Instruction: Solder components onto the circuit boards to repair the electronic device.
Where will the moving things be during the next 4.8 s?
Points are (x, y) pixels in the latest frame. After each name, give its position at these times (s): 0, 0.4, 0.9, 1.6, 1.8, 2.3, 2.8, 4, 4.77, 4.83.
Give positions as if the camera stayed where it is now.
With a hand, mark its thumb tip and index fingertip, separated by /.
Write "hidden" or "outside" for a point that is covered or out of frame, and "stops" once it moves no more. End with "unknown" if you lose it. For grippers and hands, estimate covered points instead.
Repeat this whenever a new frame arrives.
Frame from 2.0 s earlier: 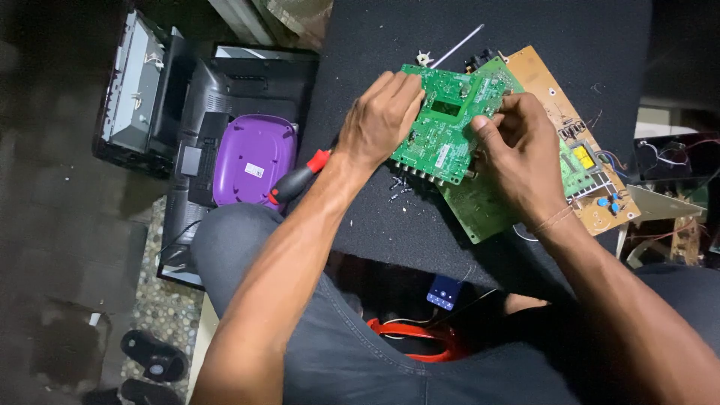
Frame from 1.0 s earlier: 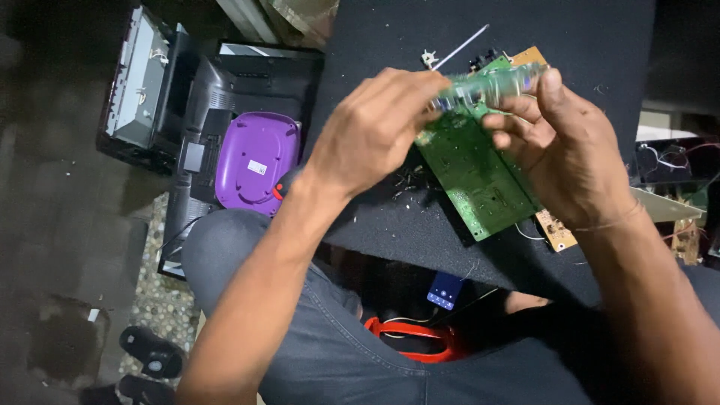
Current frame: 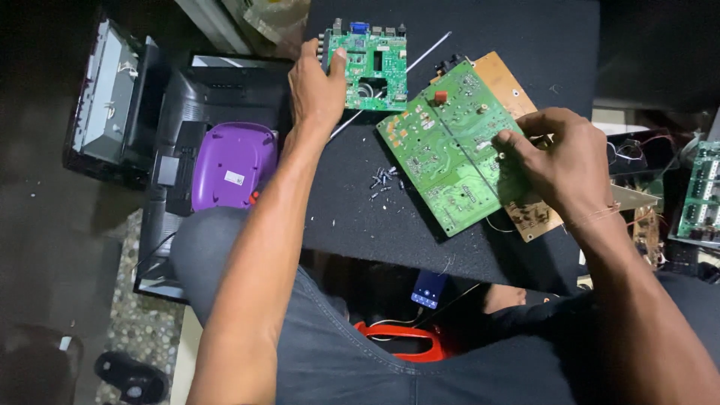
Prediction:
large green circuit board: (456, 149) (466, 140) (485, 123) (464, 129) (464, 129) (450, 99) (370, 27) (338, 99) (402, 130) (404, 129)
pile of small capacitors: (385, 180) (385, 180) (385, 180) (385, 180) (385, 180) (385, 180) (385, 180) hidden (429, 220) (428, 221)
left hand: (339, 50)/(315, 40) (349, 57)/(318, 39) (361, 69)/(330, 46) (410, 87)/(391, 111) (408, 83)/(397, 111) (380, 68)/(377, 89) (280, 21)/(289, 53) (259, 88)/(280, 95) (339, 129)/(350, 134) (341, 128)/(349, 133)
right hand: (498, 135)/(519, 127) (512, 130)/(516, 118) (549, 98)/(549, 100) (521, 96)/(520, 93) (520, 94)/(520, 94) (551, 59)/(541, 67) (467, 167)/(471, 146) (391, 214)/(394, 178) (427, 243)/(426, 200) (423, 241)/(422, 206)

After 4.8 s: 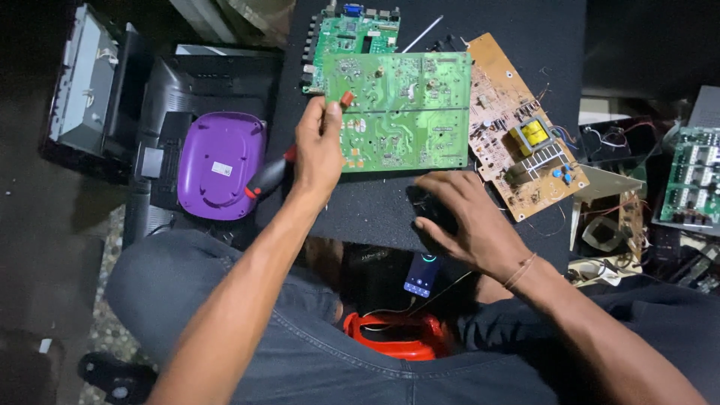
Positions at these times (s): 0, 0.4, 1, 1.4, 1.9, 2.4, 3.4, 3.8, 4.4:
large green circuit board: (396, 111) (399, 115) (404, 113) (389, 111) (380, 117) (377, 128) (389, 119) (415, 120) (415, 120)
orange-handled soldering iron: hidden hidden (575, 239) (551, 225) (553, 224) (642, 205) outside (664, 92) (562, 104)
pile of small capacitors: (422, 202) (438, 197) stops
left hand: (332, 110)/(340, 116) (338, 112)/(329, 128) (352, 110)/(339, 126) (342, 111)/(329, 118) (328, 109)/(329, 107) (321, 125)/(316, 134) (350, 120)/(322, 109) (426, 188)/(425, 176) (421, 189)/(424, 193)
right hand: (418, 221)/(416, 186) (482, 199)/(475, 168) (647, 259)/(634, 259) (558, 230)/(548, 230) (559, 229)/(553, 227) (654, 215)/(648, 218) outside outside/(707, 87) (583, 81)/(588, 107)

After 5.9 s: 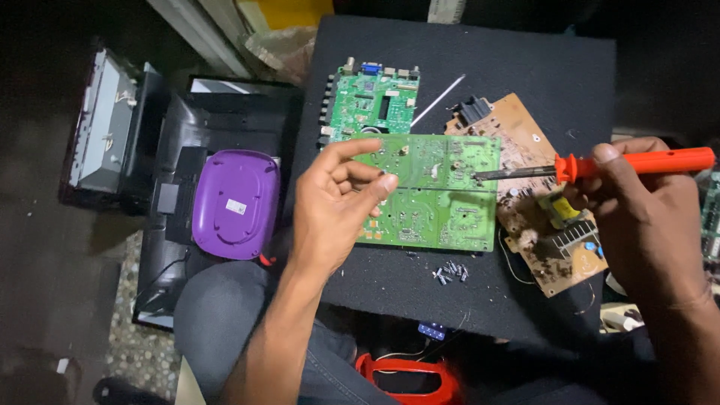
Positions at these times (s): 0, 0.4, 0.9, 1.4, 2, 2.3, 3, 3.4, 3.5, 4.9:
orange-handled soldering iron: (577, 169) (566, 152) (619, 188) (598, 183) (568, 178) (559, 178) (612, 169) (593, 172) (592, 172) (576, 181)
left hand: (393, 182)/(380, 155) (380, 184)/(381, 174) (450, 192)/(450, 179) (449, 186)/(455, 172) (442, 183)/(448, 173) (439, 179)/(446, 171) (454, 183)/(457, 173) (473, 185)/(476, 176) (473, 186)/(477, 177) (447, 181)/(450, 172)
right hand: (600, 148)/(608, 160) (593, 131)/(597, 138) (648, 166)/(650, 175) (627, 162)/(634, 170) (585, 163)/(600, 165) (577, 166)/(592, 164) (644, 162)/(651, 151) (619, 163)/(633, 157) (616, 163)/(630, 157) (597, 167)/(614, 166)

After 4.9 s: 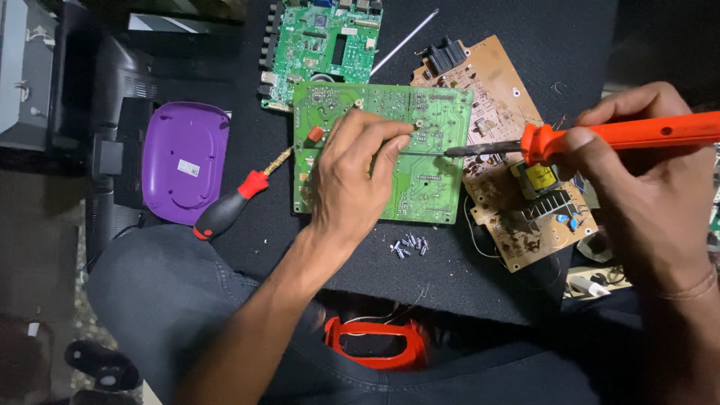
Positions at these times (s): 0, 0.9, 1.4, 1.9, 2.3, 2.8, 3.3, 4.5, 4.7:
orange-handled soldering iron: (547, 143) (520, 136) (517, 136) (517, 135) (516, 136) (516, 135) (516, 132) (533, 127) (532, 128)
left hand: (403, 141)/(406, 129) (412, 144)/(416, 135) stops
right hand: (572, 126)/(592, 125) (542, 120)/(563, 117) (538, 117)/(560, 117) (542, 119)/(562, 115) (535, 116)/(560, 116) (531, 115)/(560, 113) (534, 111)/(563, 111) (559, 105)/(572, 107) (554, 110)/(571, 109)

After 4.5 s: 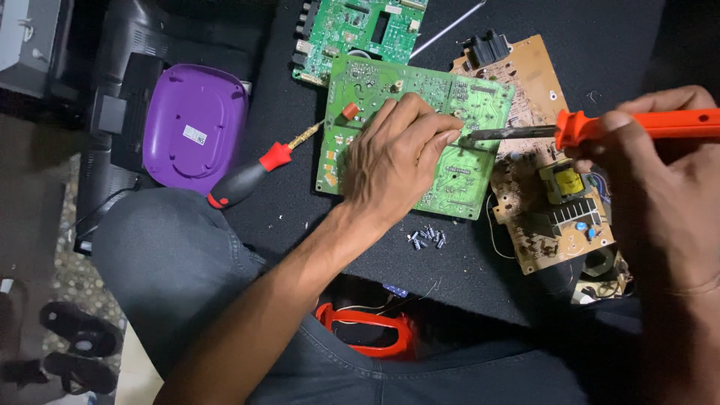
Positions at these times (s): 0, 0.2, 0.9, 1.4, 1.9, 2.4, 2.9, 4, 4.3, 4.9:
orange-handled soldering iron: (579, 130) (577, 131) (568, 132) (567, 130) (568, 128) (569, 127) (570, 126) (552, 138) (550, 138) (556, 137)
left hand: (451, 132)/(454, 128) (451, 132)/(454, 128) (447, 128)/(446, 123) (434, 121)/(437, 115) (429, 118)/(433, 112) (430, 119)/(434, 113) (432, 120)/(435, 115) (444, 126)/(443, 118) stops
right hand: (612, 111)/(624, 115) (606, 116)/(622, 117) (593, 111)/(618, 115) (591, 108)/(614, 118) (595, 107)/(612, 112) (601, 114)/(617, 110) (602, 112)/(620, 112) (594, 135)/(616, 128) (563, 129)/(613, 128) (567, 128)/(620, 121)

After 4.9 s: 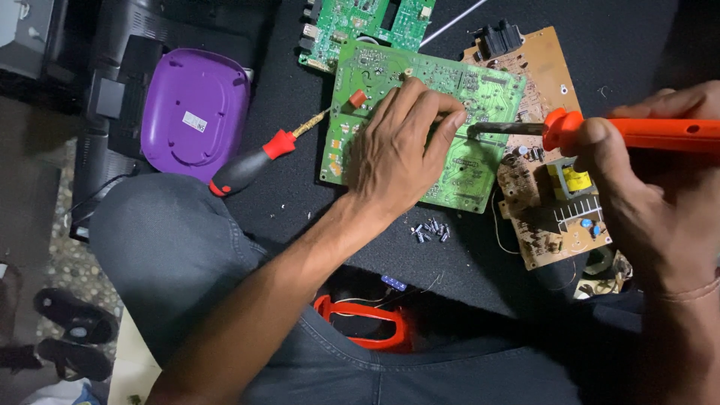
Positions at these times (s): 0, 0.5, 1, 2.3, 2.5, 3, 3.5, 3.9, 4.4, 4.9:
orange-handled soldering iron: (569, 130) (570, 130) (570, 130) (582, 127) (581, 127) (581, 128) (602, 121) (606, 123) (575, 130) (576, 129)
right hand: (582, 122)/(637, 116) (591, 116)/(640, 112) (592, 117)/(641, 113) (608, 118)/(637, 111) (604, 122)/(636, 112) (606, 119)/(636, 111) (631, 111)/(644, 113) (645, 106)/(669, 106) (593, 114)/(646, 119) (597, 111)/(649, 115)

